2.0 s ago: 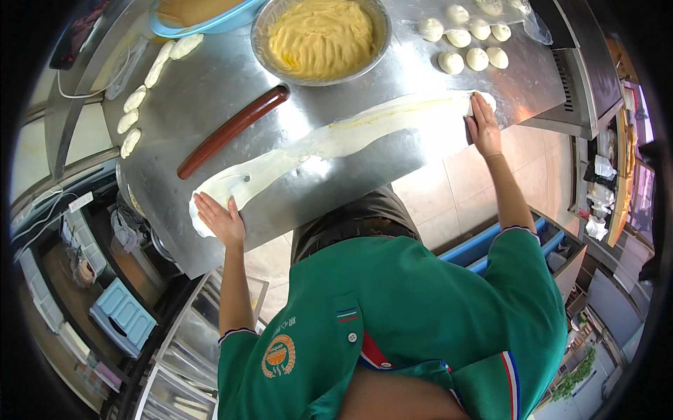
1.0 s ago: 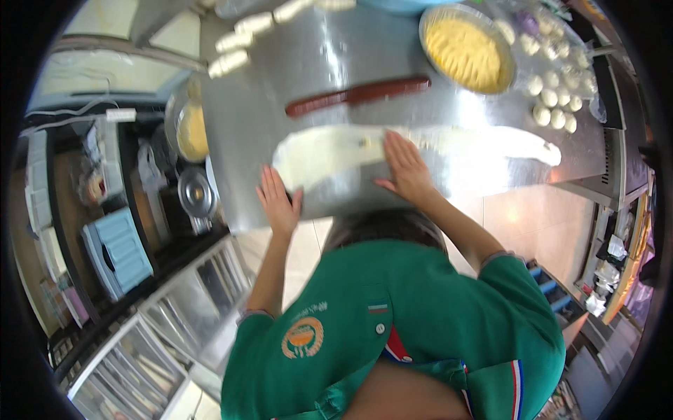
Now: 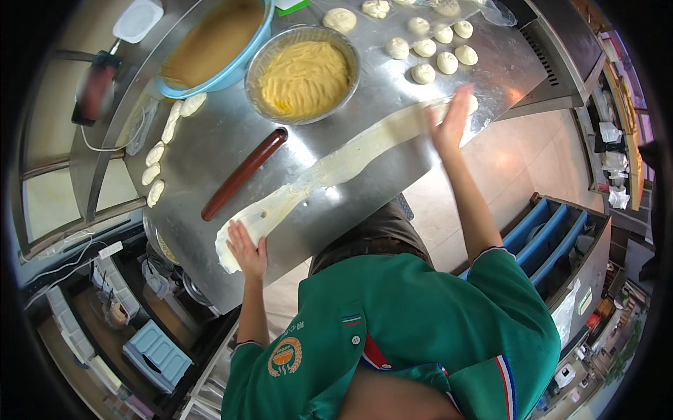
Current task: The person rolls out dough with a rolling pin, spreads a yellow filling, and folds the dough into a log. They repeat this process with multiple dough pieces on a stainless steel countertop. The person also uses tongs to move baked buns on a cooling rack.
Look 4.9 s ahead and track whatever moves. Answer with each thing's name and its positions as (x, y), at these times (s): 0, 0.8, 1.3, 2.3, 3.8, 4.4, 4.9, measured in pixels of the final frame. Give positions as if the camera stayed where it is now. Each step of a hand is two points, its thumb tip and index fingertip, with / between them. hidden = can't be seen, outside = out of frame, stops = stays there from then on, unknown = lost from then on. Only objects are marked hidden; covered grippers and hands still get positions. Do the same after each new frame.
white dough piece: (342, 164) (334, 172) (333, 171) (320, 176) (305, 187) (288, 198) (280, 206)
left hand: (265, 236)/(240, 218) (207, 210)/(189, 211) (233, 247)/(211, 252) (231, 250)/(209, 260) unknown
right hand: (420, 110)/(453, 89) (472, 102)/(476, 94) (469, 107)/(468, 101) (447, 118)/(446, 100) (412, 136)/(401, 126) (362, 169)/(356, 156) (342, 166)/(346, 143)

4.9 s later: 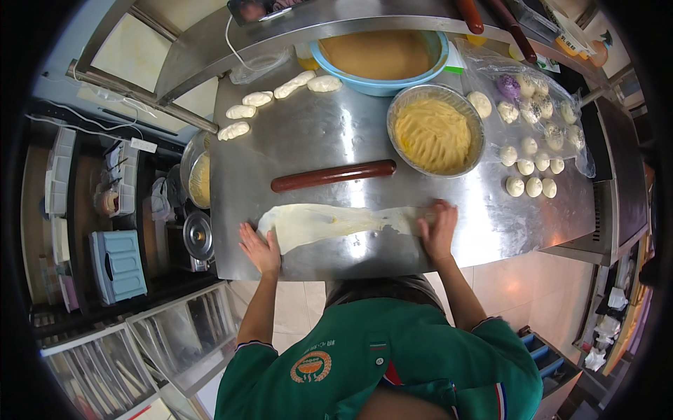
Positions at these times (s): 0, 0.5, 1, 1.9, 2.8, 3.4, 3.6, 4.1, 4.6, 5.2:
white dough piece: (345, 222) (327, 222) (307, 221) (285, 226) (295, 221) (280, 228) (268, 224) (267, 249) (289, 223) (294, 223)
left hand: (270, 232)/(246, 224) (292, 242)/(276, 218) (299, 245)/(289, 212) (289, 246)/(274, 215) (296, 239)/(282, 210) (284, 254)/(270, 225) (272, 256)/(257, 229) (268, 270)/(272, 251) (290, 238)/(288, 216) (278, 224)/(281, 221)
right hand: (417, 222)/(433, 206) (367, 229)/(386, 209) (326, 234)/(344, 209) (286, 239)/(284, 227) (299, 232)/(296, 207) (281, 227)/(277, 211) (267, 249)/(259, 227) (318, 229)/(318, 223) (311, 230)/(307, 215) (309, 220)/(310, 220)

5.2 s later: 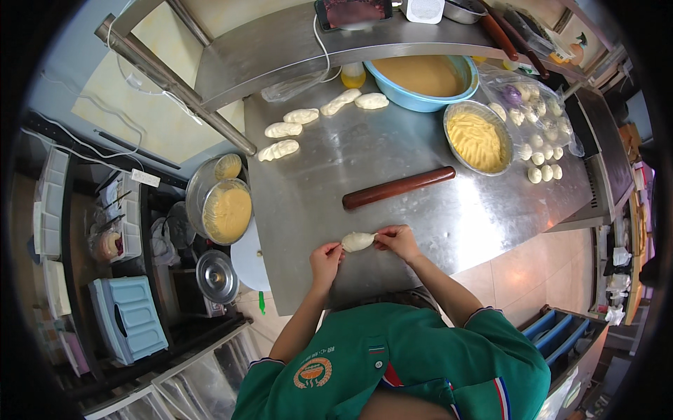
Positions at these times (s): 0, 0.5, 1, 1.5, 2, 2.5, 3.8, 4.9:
white dough piece: (357, 241) (362, 244) (364, 244) (371, 241) (373, 242) (390, 252) (446, 230) (523, 171)
left hand: (340, 246)/(340, 243) (361, 248)/(361, 242) (370, 249)/(364, 242) (371, 240)/(368, 229) (366, 237)/(370, 230) (386, 239)/(398, 216) (415, 217)/(435, 218) (378, 117)/(368, 97)
right hand: (375, 235)/(374, 235) (372, 243)/(369, 241) (376, 250)/(377, 245) (374, 246)/(372, 240) (391, 242)/(389, 239) (395, 225)/(376, 229) (428, 232)/(439, 216) (479, 221)/(493, 196)

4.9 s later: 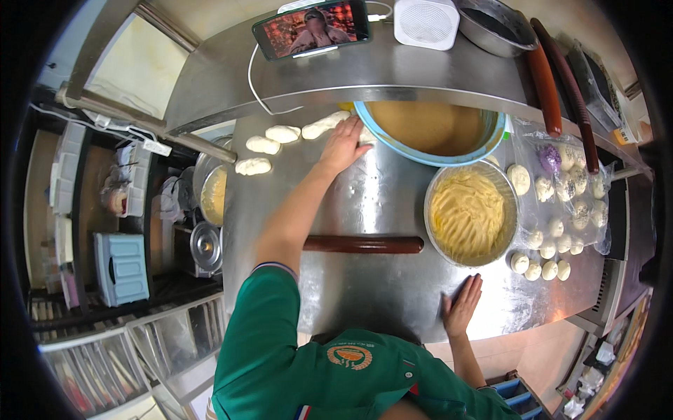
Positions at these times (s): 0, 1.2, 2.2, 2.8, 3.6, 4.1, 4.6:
white dough piece: (364, 134) (264, 238) (342, 280) (346, 289) (341, 285) stops
left hand: (368, 149)/(362, 124) (274, 240)/(266, 228) (340, 293)/(336, 266) (352, 296)/(341, 265) (314, 280)/(317, 271) (302, 295)/(289, 267) (343, 312)/(337, 277)
right hand: (445, 296)/(472, 276) (366, 293)/(363, 271) (350, 296)/(354, 272) (353, 288)/(365, 262) (370, 290)/(378, 283) (387, 292)/(389, 288) (402, 295)/(402, 289)

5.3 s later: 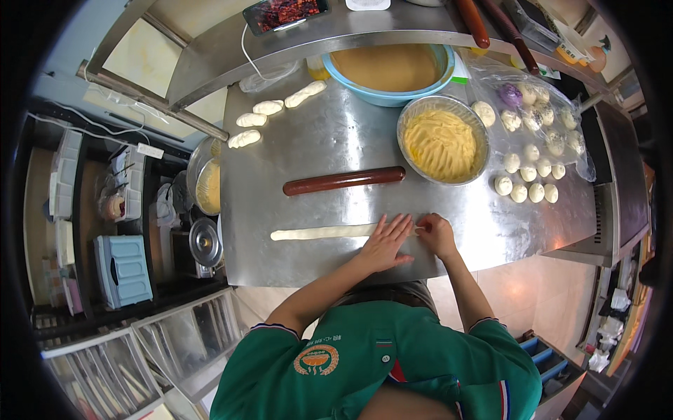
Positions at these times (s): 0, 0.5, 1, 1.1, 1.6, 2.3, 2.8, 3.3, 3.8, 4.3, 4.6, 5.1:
reddish-brown wooden rolling pin: (345, 180) (345, 180) (346, 182) (349, 192) (325, 260) (308, 226) (312, 212) (306, 241) (353, 238) (378, 220) (383, 204) (387, 233)
left hand: (411, 262)/(413, 224) (413, 252)/(408, 218) (300, 253)/(285, 224) (297, 255)/(286, 227) (297, 264)/(299, 244) (283, 216)/(276, 196) (289, 217)/(287, 196) (290, 242)/(274, 217) (315, 251)/(319, 234) (352, 206)/(345, 185) (356, 198)/(355, 178) (369, 228)/(355, 196)
right hand: (421, 230)/(422, 220) (427, 221)/(420, 220) (369, 191)/(365, 176) (369, 205)/(366, 190) (361, 269)/(359, 247) (321, 223)/(341, 193) (324, 215)/(330, 193) (319, 234)/(335, 198) (389, 243)/(381, 225) (403, 217)/(413, 187) (403, 211)/(400, 186) (404, 228)/(424, 193)

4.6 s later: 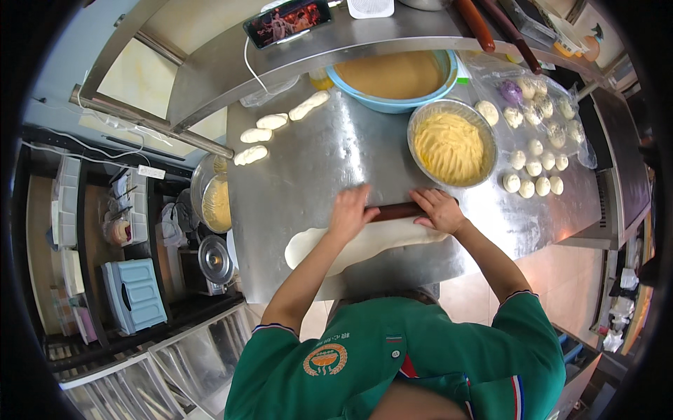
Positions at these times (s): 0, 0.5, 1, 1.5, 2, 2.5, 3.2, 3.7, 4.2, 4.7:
reddish-brown wooden rolling pin: (397, 211) (404, 239) (391, 252) (376, 236) (334, 228) (342, 275) (403, 266) (386, 249) (383, 191) (383, 191)
left hand: (370, 208)/(367, 188) (385, 236)/(369, 206) (365, 255)/(356, 226) (361, 234)/(355, 208) (308, 205)/(291, 181) (323, 285)/(311, 264) (373, 267)/(380, 247) (359, 260)/(366, 243) (382, 229)/(380, 201) (405, 266)/(386, 229)
right hand: (418, 216)/(413, 192) (420, 233)/(437, 197) (417, 256)/(410, 237) (393, 245)/(385, 221) (334, 242)/(328, 221) (354, 280)/(345, 265) (431, 268)/(431, 247) (413, 255)/(405, 232) (451, 236)/(455, 233) (454, 236)/(445, 228)

